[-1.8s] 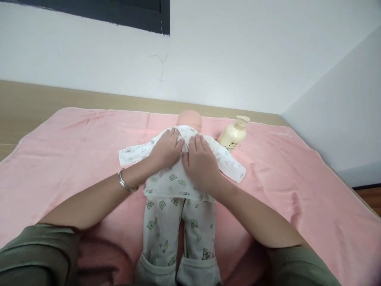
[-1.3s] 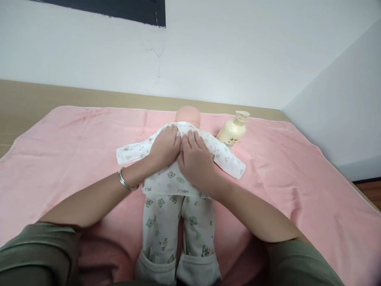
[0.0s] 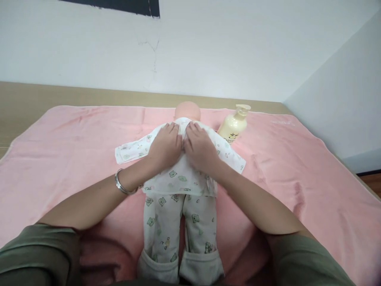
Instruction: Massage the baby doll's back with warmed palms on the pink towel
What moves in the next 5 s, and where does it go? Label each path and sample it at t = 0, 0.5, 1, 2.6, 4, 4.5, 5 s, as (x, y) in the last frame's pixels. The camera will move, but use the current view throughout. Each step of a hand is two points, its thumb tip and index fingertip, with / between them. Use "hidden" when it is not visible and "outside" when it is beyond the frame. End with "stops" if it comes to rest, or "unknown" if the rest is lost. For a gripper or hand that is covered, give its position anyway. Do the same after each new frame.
left hand: (180, 135)/(182, 132) (181, 136)/(181, 126) (175, 126)/(178, 133) (178, 131)/(182, 128) (181, 139)/(182, 134) (179, 134)/(181, 130) (176, 130)/(182, 128)
right hand: (186, 138)/(185, 126) (188, 140)/(187, 125) (180, 149)/(183, 132) (183, 143)/(186, 129) (187, 134)/(189, 122) (184, 138)/(185, 125) (179, 150)/(175, 131)

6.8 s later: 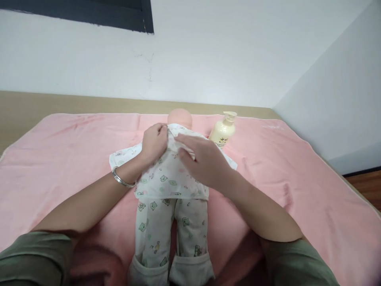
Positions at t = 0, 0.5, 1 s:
left hand: (167, 126)/(172, 128) (205, 96)/(217, 99) (197, 111)/(204, 115)
right hand: (184, 147)/(173, 141) (222, 106)/(223, 100) (222, 112)/(220, 115)

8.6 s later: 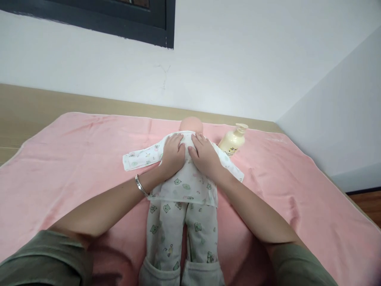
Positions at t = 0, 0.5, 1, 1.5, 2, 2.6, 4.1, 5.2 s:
left hand: (182, 143)/(186, 136) (181, 144)/(185, 136) (182, 144)/(186, 137) (182, 144)/(186, 137) (182, 144)/(186, 137) (186, 148)/(190, 139) (189, 153)/(189, 148) (188, 150)/(187, 146)
right hand: (189, 148)/(190, 136) (191, 149)/(194, 136) (191, 151)/(193, 138) (189, 152)/(191, 138) (191, 149)/(193, 135) (192, 150)/(195, 137) (195, 144)/(196, 137) (193, 144)/(197, 140)

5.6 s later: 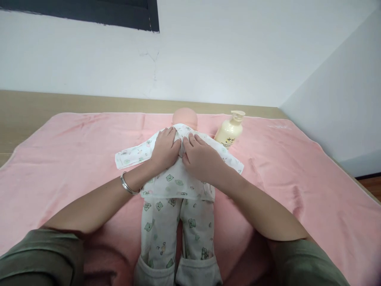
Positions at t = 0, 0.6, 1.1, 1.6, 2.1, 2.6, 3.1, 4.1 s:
left hand: (176, 137)/(179, 137) (175, 139)/(179, 130) (175, 139)/(179, 130) (176, 140)/(179, 130) (176, 140)/(179, 130) (176, 140)/(179, 130) (172, 130)/(174, 120) (192, 114)/(210, 119)
right hand: (183, 151)/(183, 140) (184, 141)/(181, 132) (185, 141)/(181, 131) (192, 136)/(183, 121) (185, 143)/(178, 132) (184, 144)/(178, 135) (204, 128)/(194, 109) (225, 108)/(218, 116)

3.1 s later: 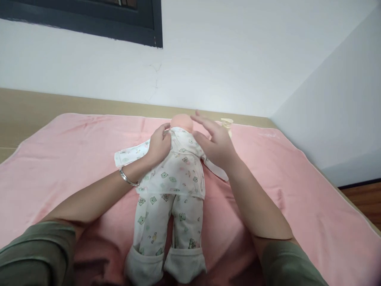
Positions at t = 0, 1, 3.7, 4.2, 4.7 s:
left hand: (168, 133)/(171, 124) (186, 120)/(202, 124) (192, 161)/(203, 133) (161, 136)/(168, 131) (172, 138)/(175, 133)
right hand: (195, 131)/(188, 115) (216, 115)/(211, 122) (125, 240)/(117, 162) (171, 152)/(167, 138) (180, 145)/(181, 135)

